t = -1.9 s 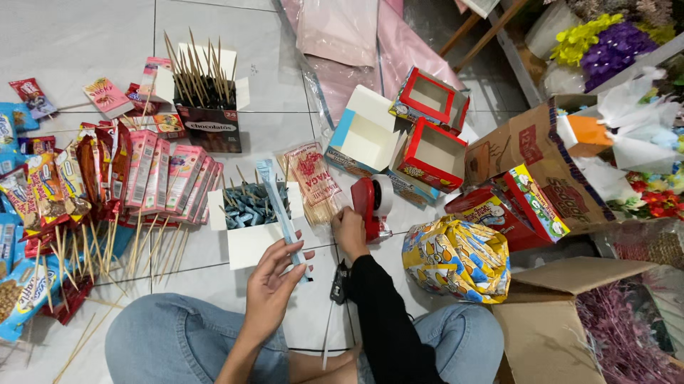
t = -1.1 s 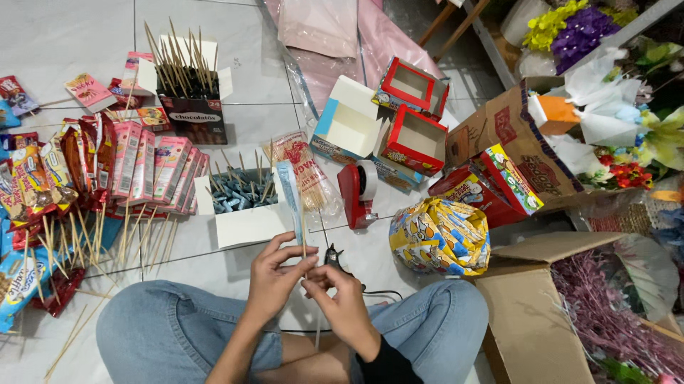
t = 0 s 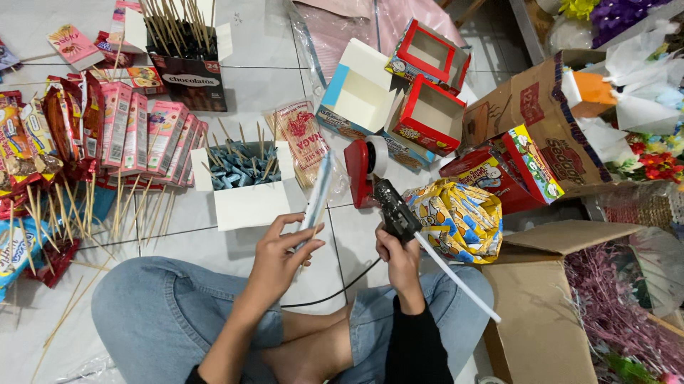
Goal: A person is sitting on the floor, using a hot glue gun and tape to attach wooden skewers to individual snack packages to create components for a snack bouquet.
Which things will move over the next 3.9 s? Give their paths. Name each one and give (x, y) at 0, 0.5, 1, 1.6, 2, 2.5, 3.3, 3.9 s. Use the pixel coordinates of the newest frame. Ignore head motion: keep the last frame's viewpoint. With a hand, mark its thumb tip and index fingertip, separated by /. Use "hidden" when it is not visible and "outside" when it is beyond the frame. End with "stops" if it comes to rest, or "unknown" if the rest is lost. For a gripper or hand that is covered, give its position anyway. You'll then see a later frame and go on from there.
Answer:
wooden skewer: (314, 221) (335, 219) (335, 219) (334, 220) (334, 219) (332, 218) (317, 229) (317, 224)
black hot glue gun: (397, 212) (397, 209) (395, 209) (384, 224) (376, 232) (368, 242) (352, 237) (337, 250)
right hand: (378, 226)/(379, 248) (379, 232)/(369, 222) (377, 231)/(368, 226) (371, 245)/(363, 242) (364, 251)/(357, 250) (359, 262)/(353, 265) (358, 255)/(358, 233) (318, 266)/(315, 266)

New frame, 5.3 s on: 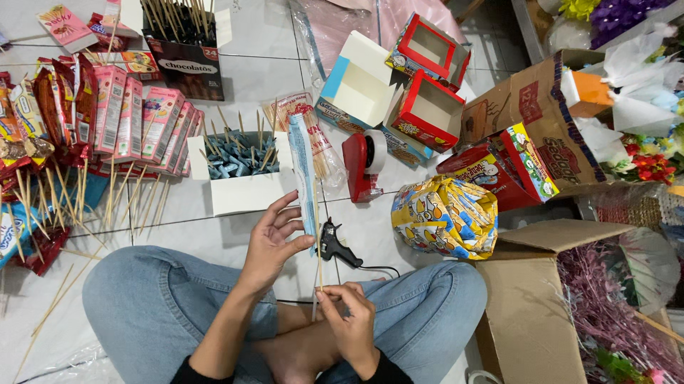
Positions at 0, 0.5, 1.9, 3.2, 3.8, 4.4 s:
light blue wafer stick packet: (306, 183) (306, 186) (331, 224) (332, 235) stops
wooden skewer: (318, 245) (319, 249) (310, 304) (293, 298) stops
left hand: (313, 239)/(298, 194) (308, 232)/(298, 196) (323, 265)/(328, 241) (323, 261)/(327, 249) stops
right hand: (320, 295)/(322, 294) (322, 293)/(324, 295) (326, 238)/(315, 215) (386, 190)/(390, 186) (384, 194)/(381, 197) (377, 201)/(379, 201)

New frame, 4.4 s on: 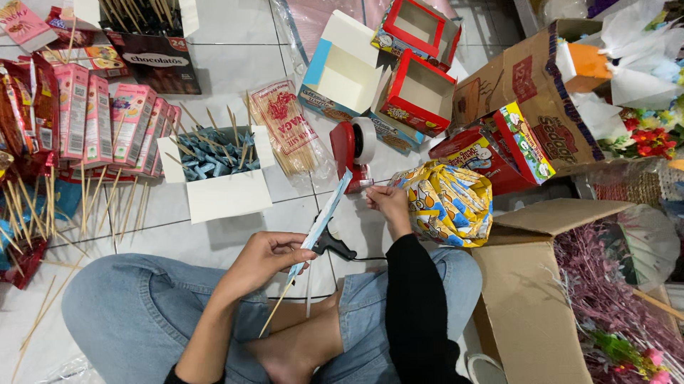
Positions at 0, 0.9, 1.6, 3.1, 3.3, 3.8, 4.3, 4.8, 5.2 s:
light blue wafer stick packet: (320, 225) (320, 230) (320, 229) (310, 195) (305, 188) (312, 192) (321, 197) (325, 199) (327, 202)
wooden skewer: (283, 295) (281, 300) (285, 298) (300, 263) (303, 256) (306, 260) (301, 266) stops
left hand: (312, 254)/(315, 241) (312, 255)/(314, 242) (315, 254)/(318, 239) (305, 247)/(311, 223) (304, 245)/(300, 225) (305, 249)/(295, 217) (310, 252)/(310, 220) stops
right hand: (368, 190)/(371, 190) (329, 224)/(328, 222) (324, 218)/(351, 190) (370, 186)/(370, 188) (367, 187)/(369, 190) (366, 188)/(370, 191) (351, 203)/(352, 199) (316, 231)/(310, 228) (308, 233)/(308, 206)

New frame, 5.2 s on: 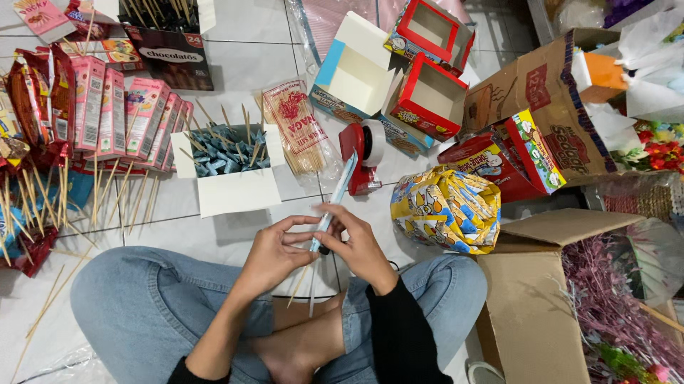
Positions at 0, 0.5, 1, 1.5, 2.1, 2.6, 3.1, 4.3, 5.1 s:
light blue wafer stick packet: (335, 204) (339, 202) (336, 213) (297, 142) (227, 158) hidden hidden hidden hidden
wooden skewer: (306, 269) (311, 274) (306, 292) (355, 129) (254, 142) hidden hidden hidden hidden
light blue wafer stick packet: hidden hidden hidden hidden hidden hidden (215, 169) (283, 236) (290, 233)
left hand: (316, 257)/(319, 219) (319, 264)/(311, 219) (319, 275)/(312, 236) (247, 268)/(270, 236) (167, 204)/(169, 177) (165, 195)/(170, 171) (170, 194)/(177, 174) (275, 225)/(278, 221) (265, 219)/(266, 222)
right hand: (314, 234)/(316, 208) (311, 244)/(347, 191) (321, 247)/(312, 245) (308, 145)/(314, 124) (254, 140)/(252, 133) (224, 168)/(221, 174) (225, 155)/(228, 163) (279, 256)/(293, 228) (306, 245)/(305, 240)

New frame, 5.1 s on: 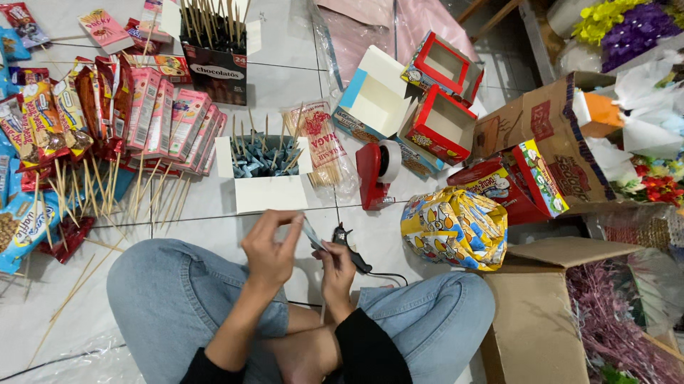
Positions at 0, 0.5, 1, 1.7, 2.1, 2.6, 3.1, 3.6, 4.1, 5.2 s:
light blue wafer stick packet: (314, 235) (298, 231) (275, 250) (332, 257) (321, 260) (288, 243) (314, 216) (289, 186) (301, 190) (306, 192)
wooden skewer: hidden hidden hidden hidden hidden hidden hidden hidden (337, 184) (322, 213)
left hand: (299, 216)/(300, 219) (280, 208)/(288, 201) (248, 204)/(257, 215) (343, 248)/(332, 234) (322, 224)/(326, 206) (274, 207)/(277, 204) (314, 233)/(310, 205) (304, 220)/(289, 187) (313, 225)/(306, 192) (325, 228)/(325, 224)
right hand: (325, 250)/(323, 245) (317, 250)/(311, 241) (298, 277)/(308, 275) (346, 235)/(341, 239) (332, 230)/(331, 232) (303, 284)/(305, 272) (316, 268)/(319, 266) (344, 191)/(341, 188) (347, 194)/(350, 193) (345, 267)/(350, 239)

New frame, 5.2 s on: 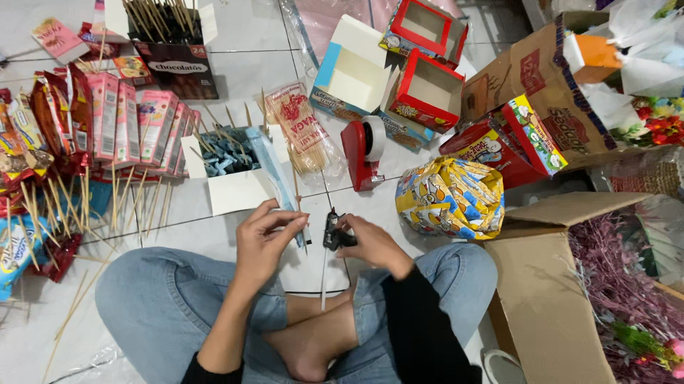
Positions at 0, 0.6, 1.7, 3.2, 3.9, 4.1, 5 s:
black hot glue gun: (336, 233) (353, 184) (361, 186) (348, 217) (304, 237) stops
light blue wafer stick packet: (278, 185) (279, 185) (295, 188) (297, 192) (287, 185) (294, 189) (297, 186)
wooden skewer: (298, 205) (298, 210) (317, 202) (318, 202) (307, 193) (315, 199) (318, 237)
left hand: (302, 219)/(302, 216) (296, 221)/(295, 213) (300, 229)/(306, 223) (301, 229)/(305, 224) (305, 222)/(308, 212) (310, 225)/(315, 214) (311, 233)/(291, 190)
right hand: (336, 254)/(339, 226) (366, 211)/(371, 187) (368, 208)/(360, 206) (354, 231)/(347, 233) (312, 251)/(314, 246) (305, 254)/(311, 254) (326, 291)/(326, 295)

